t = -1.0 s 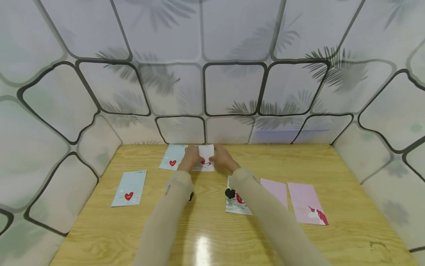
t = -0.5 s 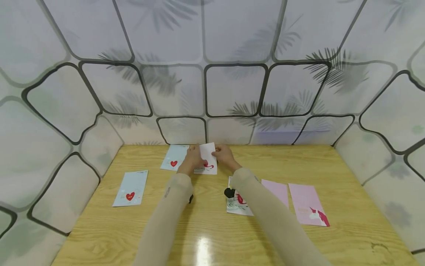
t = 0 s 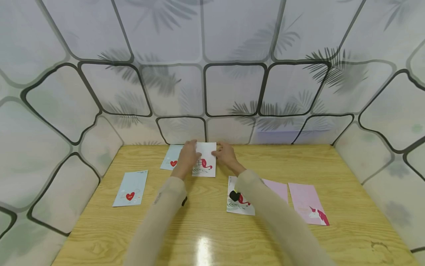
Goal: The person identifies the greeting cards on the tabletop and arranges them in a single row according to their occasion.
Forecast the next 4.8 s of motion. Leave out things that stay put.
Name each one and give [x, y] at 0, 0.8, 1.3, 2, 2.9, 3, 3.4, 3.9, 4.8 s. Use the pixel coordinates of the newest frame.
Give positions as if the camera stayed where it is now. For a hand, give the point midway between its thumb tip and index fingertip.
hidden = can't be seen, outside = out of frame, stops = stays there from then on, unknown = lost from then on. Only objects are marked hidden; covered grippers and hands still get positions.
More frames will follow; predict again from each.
white flamingo greeting card: [205, 160] [206, 165] [205, 175] [208, 187] [212, 188] [211, 188] [211, 190] stops
left hand: [199, 147] [198, 146] [198, 153] [200, 166] [204, 169] [204, 170] [204, 172] stops
right hand: [213, 148] [216, 150] [217, 157] [219, 169] [221, 171] [221, 172] [221, 174] stops

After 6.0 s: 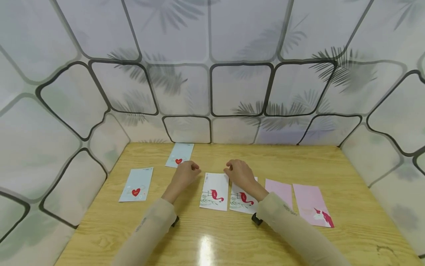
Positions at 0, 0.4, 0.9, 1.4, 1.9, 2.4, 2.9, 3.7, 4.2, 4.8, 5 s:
light blue card with red heart: [180, 154] [180, 154] [180, 154] [180, 154] [180, 154] [180, 155] [181, 153] [183, 153] [182, 152] [180, 169] [180, 174]
left hand: [199, 170] [184, 167] [160, 165] [151, 163] [165, 152] [174, 155] [177, 158] [174, 152] [174, 138] [172, 151] [171, 155]
right hand: [225, 168] [222, 163] [209, 161] [194, 160] [188, 154] [186, 154] [187, 155] [190, 137] [191, 137] [192, 151] [191, 156]

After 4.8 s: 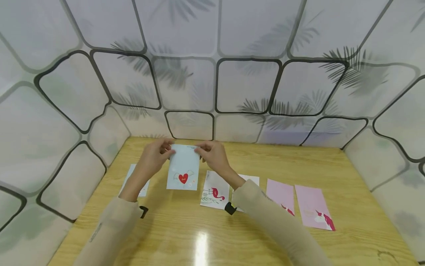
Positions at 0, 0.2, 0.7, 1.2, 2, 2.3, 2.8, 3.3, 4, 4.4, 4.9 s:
light blue card with red heart: [183, 167] [183, 172] [183, 182] [185, 184] stops
left hand: [174, 148] [174, 152] [176, 161] [178, 163] [181, 167] [180, 167] [180, 168] [180, 168] [180, 168] [175, 161] [153, 153]
right hand: [195, 148] [194, 154] [194, 163] [196, 166] [198, 169] [198, 170] [199, 170] [199, 170] [198, 169] [200, 161] [193, 153]

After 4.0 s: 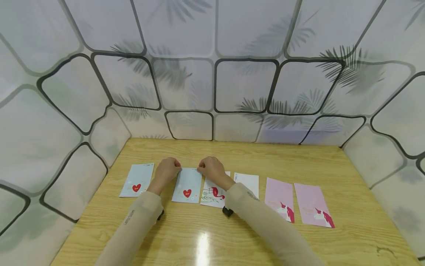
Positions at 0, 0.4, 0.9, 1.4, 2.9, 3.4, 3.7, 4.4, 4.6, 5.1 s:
light blue card with red heart: [137, 180] [137, 180] [137, 180] [137, 180] [136, 179] [136, 179] [136, 182] [136, 176] [136, 176] [146, 173]
left hand: [180, 168] [175, 161] [153, 153] [131, 155] [138, 168] [137, 168] [137, 167] [130, 155] [132, 152] [141, 147]
right hand: [198, 168] [199, 161] [192, 153] [170, 156] [147, 171] [146, 172] [147, 172] [149, 158] [152, 157] [163, 154]

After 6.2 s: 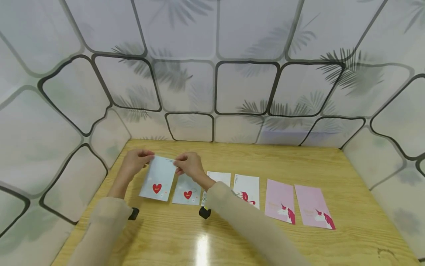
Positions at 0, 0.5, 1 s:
left hand: [154, 155] [154, 159] [154, 164]

